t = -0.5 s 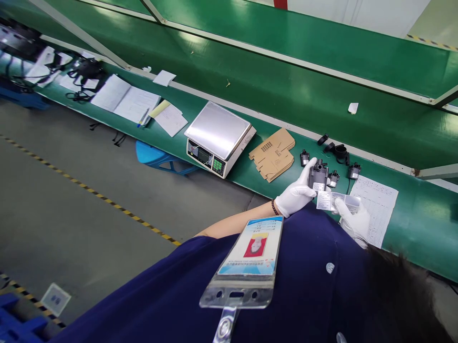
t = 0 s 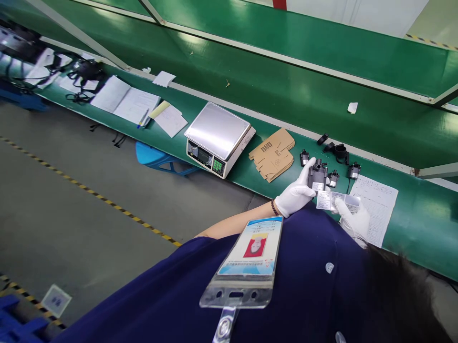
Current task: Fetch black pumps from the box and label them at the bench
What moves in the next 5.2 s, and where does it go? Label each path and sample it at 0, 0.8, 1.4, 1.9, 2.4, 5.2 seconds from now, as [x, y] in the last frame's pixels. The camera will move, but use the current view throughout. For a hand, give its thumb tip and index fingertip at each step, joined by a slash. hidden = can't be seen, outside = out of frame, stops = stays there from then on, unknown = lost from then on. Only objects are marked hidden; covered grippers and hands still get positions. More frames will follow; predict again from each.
black pump with cord: [318, 176] [317, 175] [293, 149] [297, 133] [314, 137] hidden
silver label sheet: [338, 202] [338, 202] [366, 188] [376, 182] stops
left hand: [315, 196]/[315, 159] [315, 194]/[315, 158] [298, 148]/[295, 144] [303, 131]/[300, 132] [317, 142]/[306, 133] unknown

